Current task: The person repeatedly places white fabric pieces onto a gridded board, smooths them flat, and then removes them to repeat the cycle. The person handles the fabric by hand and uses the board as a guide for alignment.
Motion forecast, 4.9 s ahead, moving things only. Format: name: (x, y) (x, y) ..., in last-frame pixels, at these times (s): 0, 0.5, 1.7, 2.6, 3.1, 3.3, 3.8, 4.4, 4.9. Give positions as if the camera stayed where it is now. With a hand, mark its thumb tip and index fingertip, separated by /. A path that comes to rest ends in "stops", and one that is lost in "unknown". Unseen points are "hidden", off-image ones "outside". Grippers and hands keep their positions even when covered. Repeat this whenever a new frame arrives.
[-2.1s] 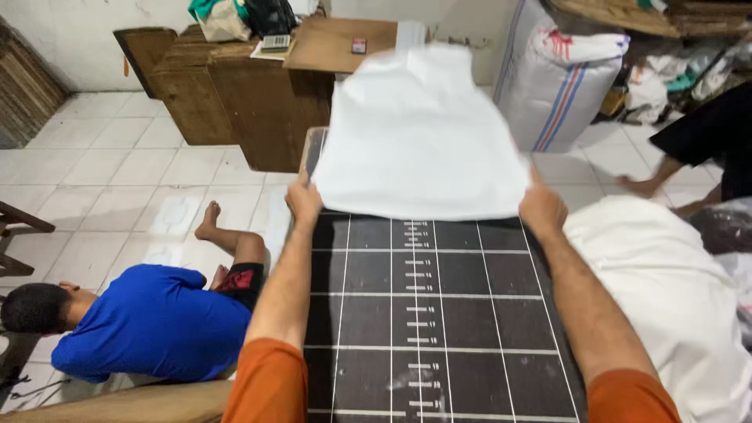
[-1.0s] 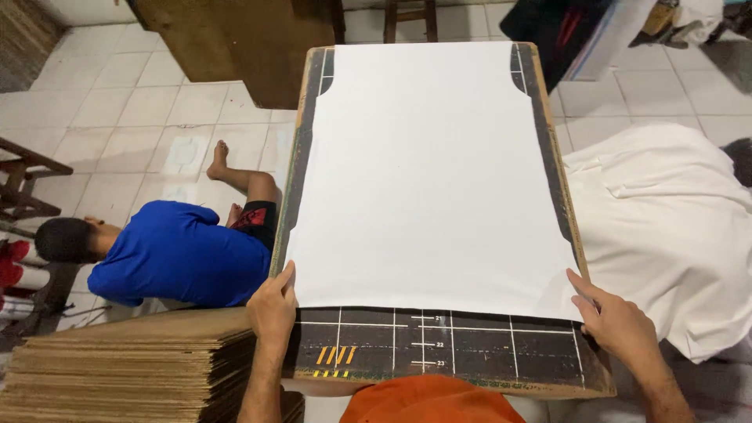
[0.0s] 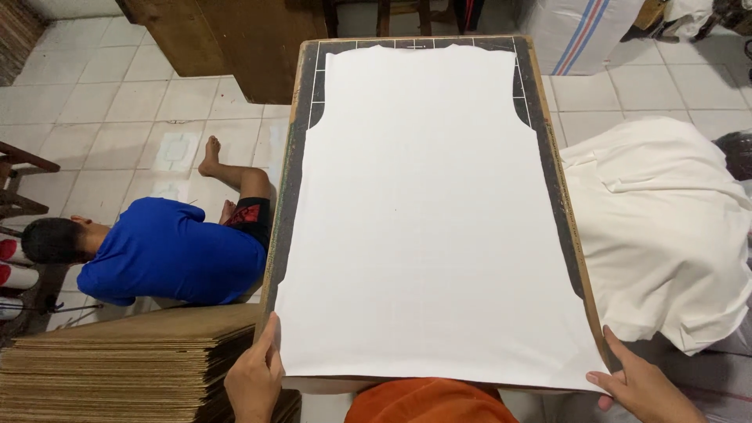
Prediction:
white fabric shirt panel: (425, 206) (427, 224) (425, 226) (437, 226) (425, 219) (433, 218) (440, 221) (427, 196) (430, 203)
left hand: (269, 349)/(275, 316) (271, 364)/(248, 339) (220, 357)/(185, 346) (330, 88)/(322, 92) (321, 86)/(312, 87) (335, 80)/(321, 72) (386, 182)/(373, 152) (300, 272)/(287, 282) (293, 280)/(275, 273)
right hand: (590, 378)/(607, 330) (595, 407)/(612, 352) (632, 370)/(653, 349) (506, 84)/(515, 93) (510, 79)/(517, 80) (511, 78)/(521, 74) (522, 77)/(533, 72) (324, 207)/(325, 177) (300, 279)/(293, 245)

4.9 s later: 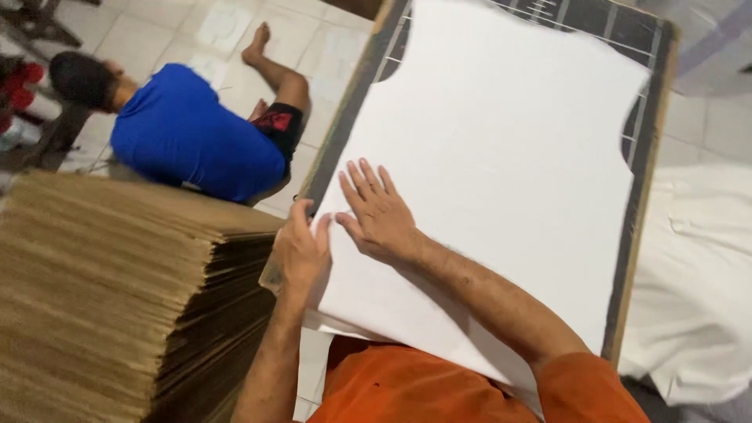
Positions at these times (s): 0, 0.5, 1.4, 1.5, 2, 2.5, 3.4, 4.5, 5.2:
white fabric shirt panel: (493, 182) (475, 188) (482, 203) (491, 191) (476, 203) (494, 196) (494, 196) (494, 196) (489, 205)
left hand: (327, 214)/(310, 201) (317, 232)/(303, 212) (527, 206)/(520, 159) (554, 248)/(557, 197) (594, 347)/(626, 323) outside/(617, 395) (363, 256)/(336, 221) (395, 113)/(382, 81) (434, 5)/outside
right hand: (335, 217)/(338, 178) (332, 249)/(320, 214) (620, 342)/(640, 336) (599, 356)/(624, 350) (601, 349)/(619, 348) outside/(661, 389) (486, 344)/(491, 298) (469, 247)/(475, 210) (504, 217)/(517, 199)

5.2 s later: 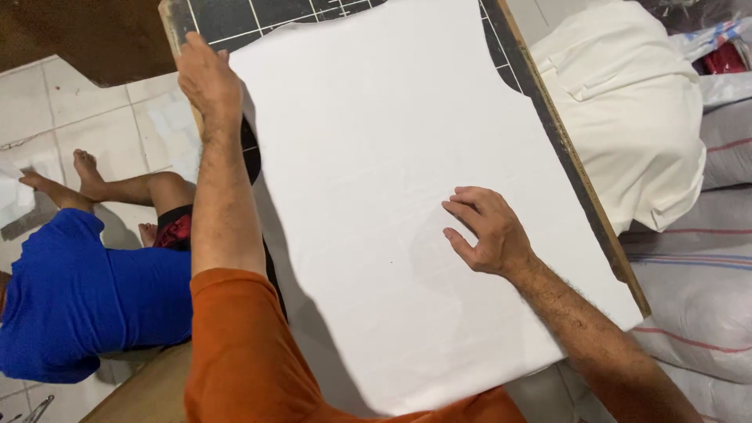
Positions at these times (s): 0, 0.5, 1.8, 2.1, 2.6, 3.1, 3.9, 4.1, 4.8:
white fabric shirt panel: (417, 188) (401, 194) stops
left hand: (225, 55)/(204, 45) (328, 79)/(283, 48) outside outside outside outside outside outside outside
right hand: (448, 229)/(447, 207) (448, 230)/(446, 209) (390, 344)/(382, 278) (345, 400)/(341, 331) (187, 391)/(148, 373) outside outside (157, 385)/(165, 383) outside

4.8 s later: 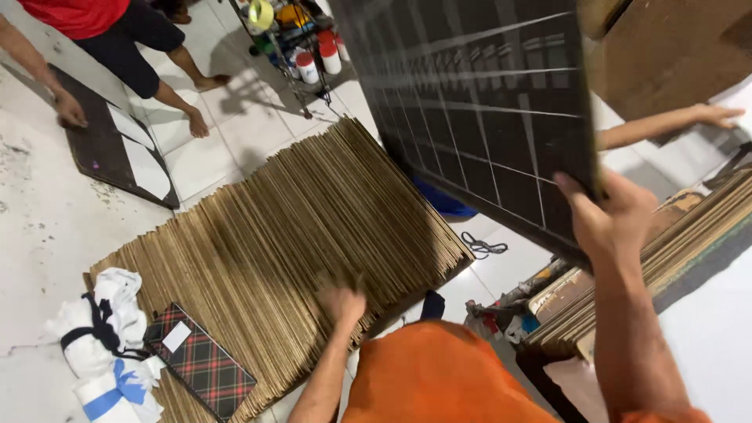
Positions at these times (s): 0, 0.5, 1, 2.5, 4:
black gridded board: (482, 100) (485, 155) outside outside outside
left hand: (362, 272)/(333, 260) (306, 251)/(316, 275) (548, 267)/(526, 292) (565, 310)/(562, 283) outside
right hand: (561, 178)/(597, 204) outside/(737, 351) outside outside outside

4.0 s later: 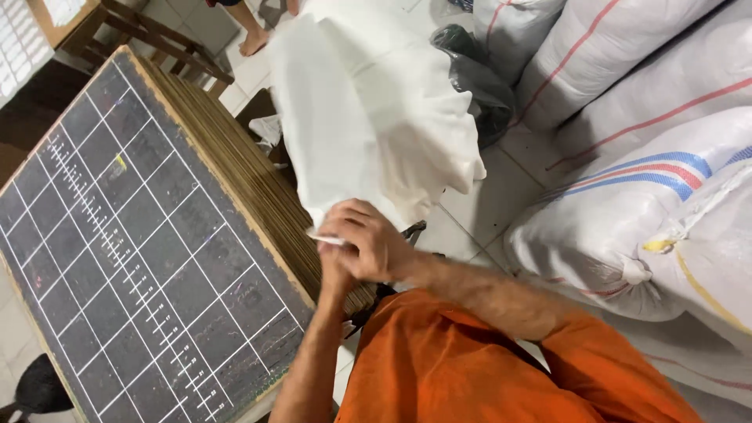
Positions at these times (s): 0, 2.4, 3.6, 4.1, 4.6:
white fabric shirt panel: (329, 135) outside (97, 181) (134, 237) (146, 254)
left hand: (379, 233)/(325, 201) outside (51, 301)/(45, 289) (117, 397)/(112, 388) outside
right hand: (320, 249)/(318, 235) (141, 157)/(57, 120) (185, 147)/(176, 134) (268, 245)/(266, 226) (302, 277)/(297, 256)

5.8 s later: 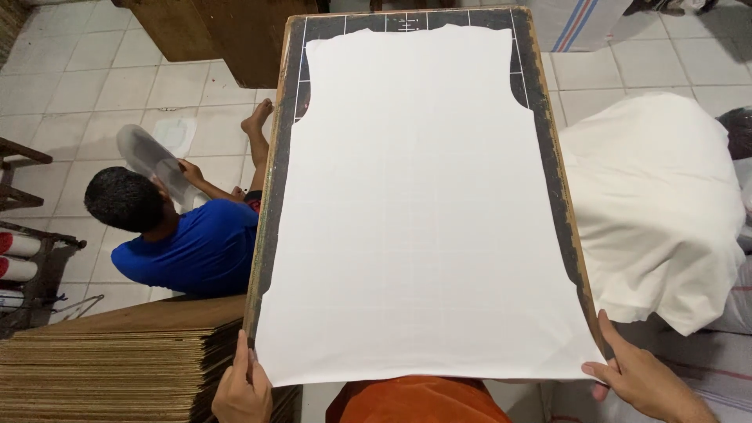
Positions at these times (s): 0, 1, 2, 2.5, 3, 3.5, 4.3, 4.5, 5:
white fabric shirt panel: (417, 200) (420, 213) (423, 208) (430, 216) (419, 211) (429, 210) stops
left hand: (245, 355)/(239, 334) (253, 383)/(231, 371) (332, 192)/(319, 171) (305, 66)/(295, 65) (312, 58)/(298, 51) (442, 194)/(433, 156) (386, 336)/(378, 297) (361, 339)/(362, 312) outside
right hand: (586, 370)/(599, 312) (586, 401)/(603, 341) (509, 325)/(519, 285) (509, 327)/(524, 293) (507, 328)/(522, 293) (492, 243)/(503, 211) (408, 355)/(401, 302) (388, 373)/(377, 317) outside

